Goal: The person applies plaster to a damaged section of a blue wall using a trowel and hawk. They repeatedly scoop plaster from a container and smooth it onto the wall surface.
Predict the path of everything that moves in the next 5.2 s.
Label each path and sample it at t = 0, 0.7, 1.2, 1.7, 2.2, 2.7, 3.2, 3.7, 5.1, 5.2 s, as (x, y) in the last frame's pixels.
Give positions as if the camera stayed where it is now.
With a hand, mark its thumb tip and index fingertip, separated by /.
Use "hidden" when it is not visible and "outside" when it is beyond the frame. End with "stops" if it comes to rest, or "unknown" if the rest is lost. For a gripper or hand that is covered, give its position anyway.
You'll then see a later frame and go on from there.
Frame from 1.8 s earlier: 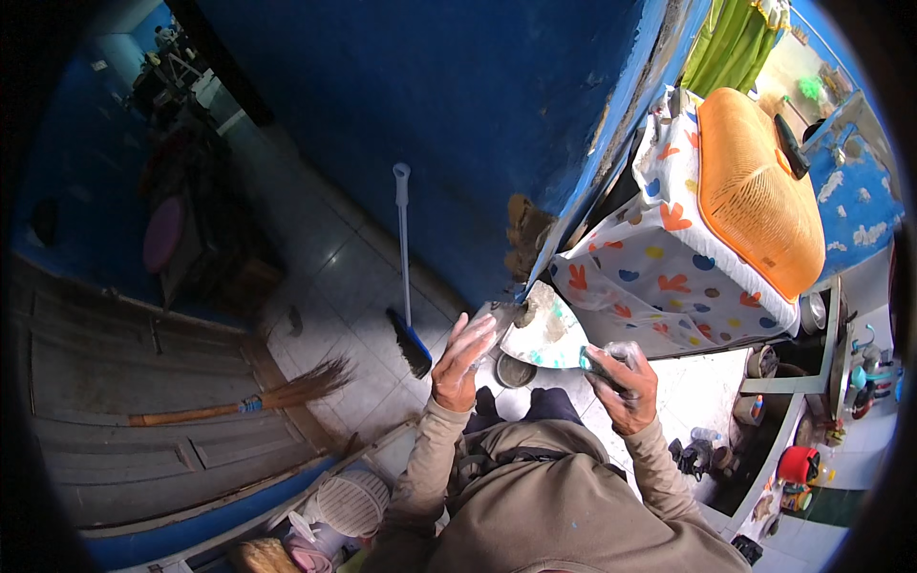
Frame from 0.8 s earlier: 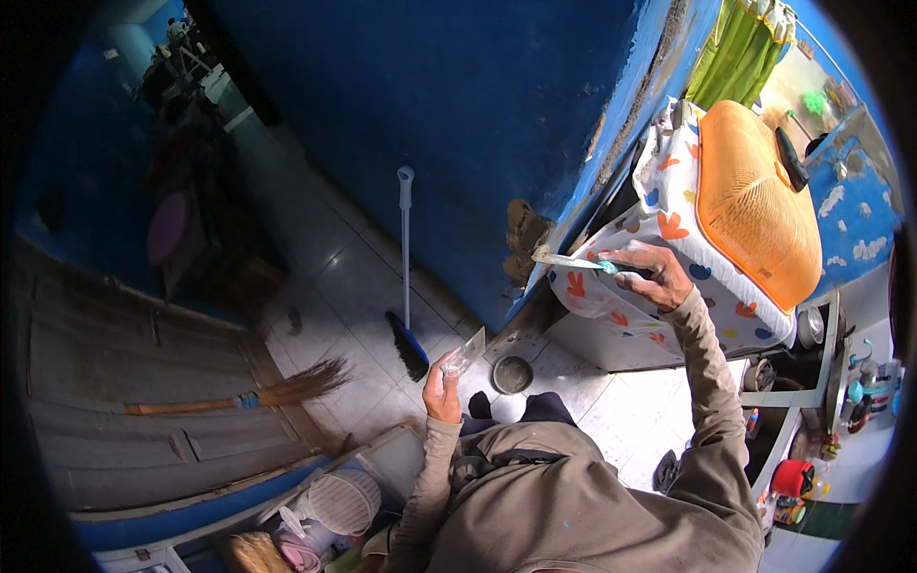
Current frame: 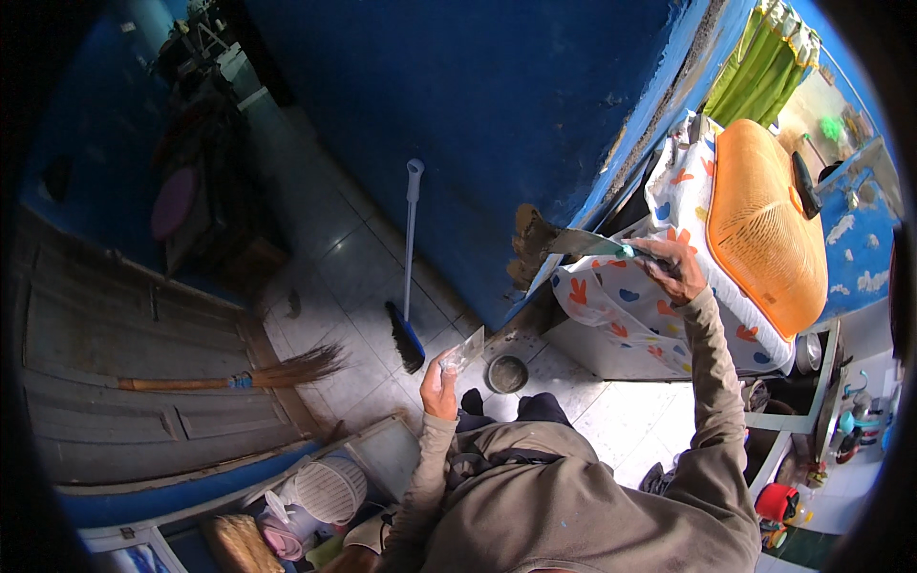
teal putty knife: (605, 248) (624, 270) (608, 270) (622, 247) (601, 263) (595, 266) (630, 255) (612, 246) (588, 334) (592, 330)
square metal plaster plate (hawk): (463, 352) (471, 350) (466, 354) (466, 352) (467, 354) (465, 356) (456, 354) (456, 360) (486, 347) (485, 343)
left hand: (451, 367)/(451, 351) (457, 362)/(459, 347) (452, 366)/(455, 352) (452, 365)/(456, 352) (454, 366)/(457, 352) (453, 366)/(457, 353) (442, 365)/(445, 355) (440, 367)/(442, 358) (462, 331)/(460, 311) (460, 331)/(456, 311)
right hand: (642, 260)/(631, 244) (655, 296)/(646, 273) (633, 296)/(629, 271) (654, 290)/(652, 259) (632, 301)/(625, 267) (630, 309)/(623, 275) (655, 296)/(660, 273) (638, 262)/(639, 243) (615, 345)/(608, 338) (619, 345)/(613, 336)

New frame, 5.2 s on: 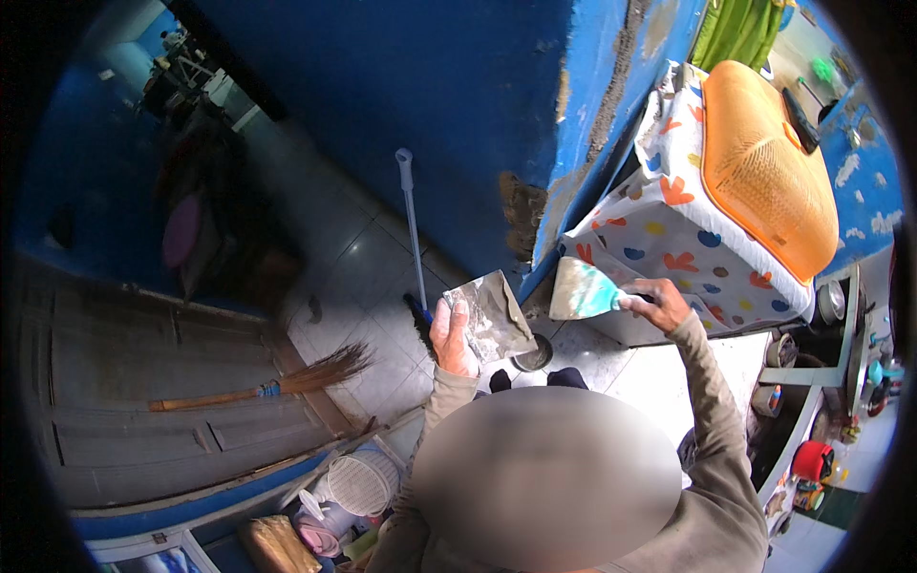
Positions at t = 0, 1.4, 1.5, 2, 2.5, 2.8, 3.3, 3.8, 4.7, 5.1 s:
teal putty knife: (596, 292) (600, 243) (600, 237) (647, 185) hidden hidden hidden hidden hidden hidden
square metal plaster plate (hawk): (490, 318) (465, 331) (466, 329) (475, 319) (479, 324) (481, 321) (476, 315) (477, 307) stops
left hand: (463, 309)/(458, 290) (450, 344)/(447, 334) (450, 342)/(447, 333) (463, 331)/(461, 323) (462, 332)/(462, 327) (463, 328)/(463, 322) (461, 321)/(462, 316) (461, 310)/(462, 305) stops
right hand: (626, 304)/(620, 297) (633, 269)/(625, 236) (641, 265)/(633, 232) (696, 231)/(697, 181) unknown

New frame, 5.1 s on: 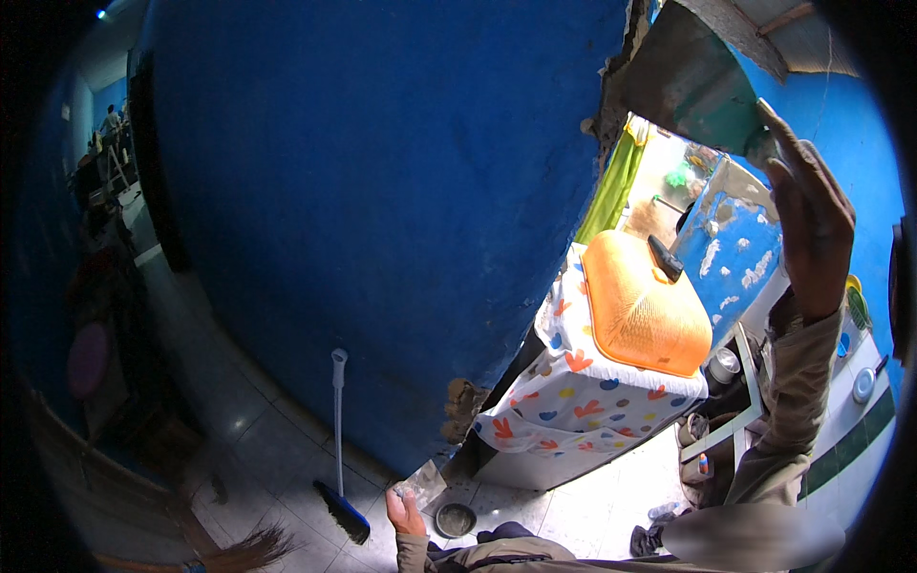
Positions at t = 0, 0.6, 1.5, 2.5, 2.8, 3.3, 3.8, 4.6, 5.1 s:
teal putty knife: (709, 97) (705, 69) (635, 267) (642, 233) (657, 222) (630, 223) (541, 438) (500, 527) (480, 513)
square metal plaster plate (hawk): (420, 486) (422, 486) (422, 488) (420, 489) (418, 490) (416, 493) (418, 500) (433, 543) (452, 544)
left hand: (408, 492)/(407, 488) (409, 492)/(408, 489) (407, 494)/(405, 492) (407, 495)/(403, 492) (404, 497)/(402, 493) (398, 497)/(397, 491) (403, 508)/(395, 504) (414, 538)/(415, 536) (437, 533)/(435, 536)
right hand: (778, 168)/(776, 123) (783, 141)/(772, 100) (710, 293)/(687, 239) (719, 283)/(697, 229) (710, 287)/(705, 231) (682, 285)/(687, 221) (574, 470)/(558, 428) (515, 531)/(514, 527) (490, 515)/(488, 511)

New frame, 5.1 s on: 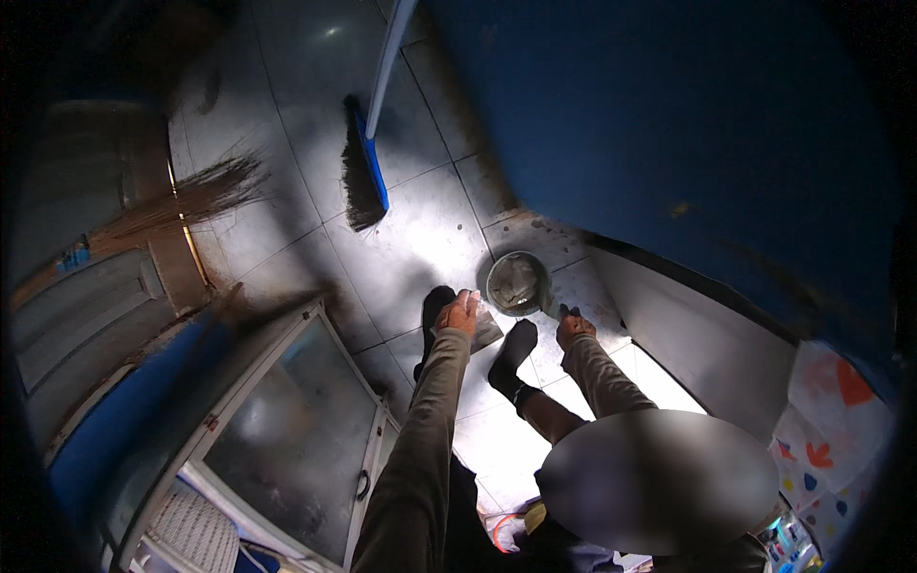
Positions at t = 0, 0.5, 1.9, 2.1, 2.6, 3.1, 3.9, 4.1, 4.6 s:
teal putty knife: (552, 305) (543, 297) (542, 304) (558, 312) (697, 458) hidden hidden hidden hidden
square metal plaster plate (hawk): (481, 328) (487, 323) (478, 323) (494, 318) (605, 471) hidden hidden hidden hidden
left hand: (476, 294)/(467, 293) (487, 302)/(483, 300) (470, 305)/(463, 300) (482, 300)/(477, 298) (544, 452)/(565, 424) unknown
right hand: (561, 323)/(561, 311) (543, 326)/(545, 308) (556, 332)/(553, 319) (578, 348)/(574, 330) (714, 480)/(731, 464) unknown

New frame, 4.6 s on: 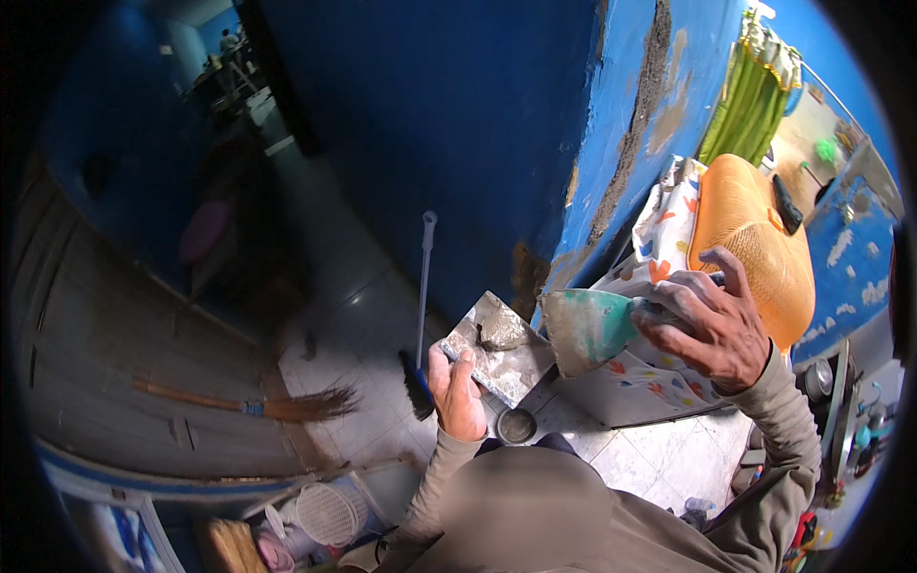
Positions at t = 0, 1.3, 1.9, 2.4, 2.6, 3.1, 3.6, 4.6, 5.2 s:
teal putty knife: (602, 324) (619, 103) outside outside hidden hidden hidden hidden (572, 242)
square metal plaster plate (hawk): (497, 350) (491, 256) (496, 272) (498, 284) (498, 286) (501, 290) (497, 291) (500, 286) (495, 276)
left hand: (468, 357)/(464, 338) (457, 272)/(446, 239) (456, 272)/(459, 253) (460, 283)/(463, 258) (461, 284)/(464, 261) (465, 285)/(470, 269) (465, 285)/(472, 269) (466, 280)/(473, 263) (464, 265)/(474, 249)
right hand: (673, 348)/(654, 331) (722, 187)/(682, 155) unknown

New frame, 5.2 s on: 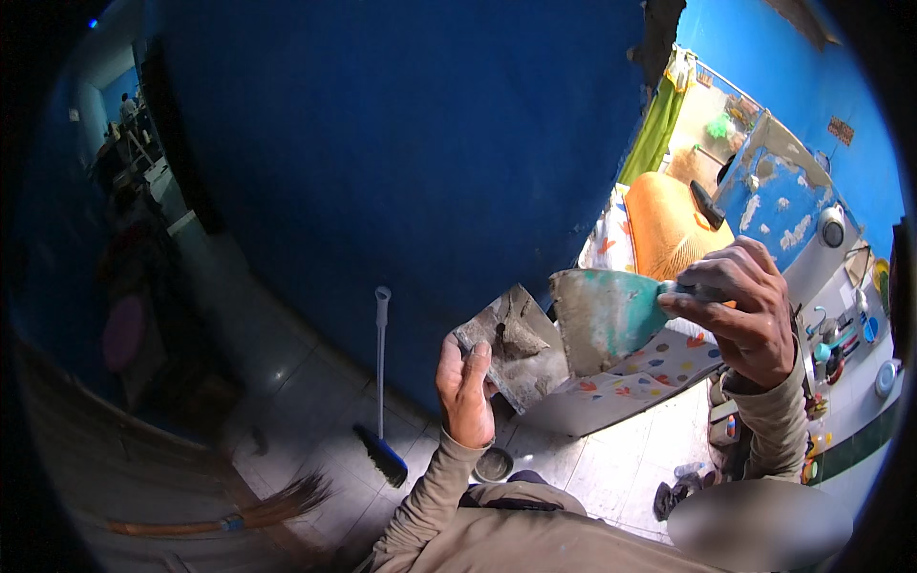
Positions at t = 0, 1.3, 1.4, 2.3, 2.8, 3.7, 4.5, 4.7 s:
teal putty knife: (619, 311) (757, 19) (752, 14) outside hidden hidden (753, 13) (740, 34)
square metal plaster plate (hawk): (513, 348) (522, 320) (521, 320) (518, 319) (516, 326) (518, 330) (510, 337) (510, 336)
left hand: (482, 345)/(481, 326) (478, 333)/(472, 307) (479, 332)/(471, 305) (481, 325)/(473, 303) (480, 330)/(474, 310) (481, 333)/(474, 312) (475, 341)/(468, 322) (474, 341)/(469, 325)
right hand: (696, 325)/(672, 298) (829, 98)/(824, 66) (822, 89)/(818, 58) unknown

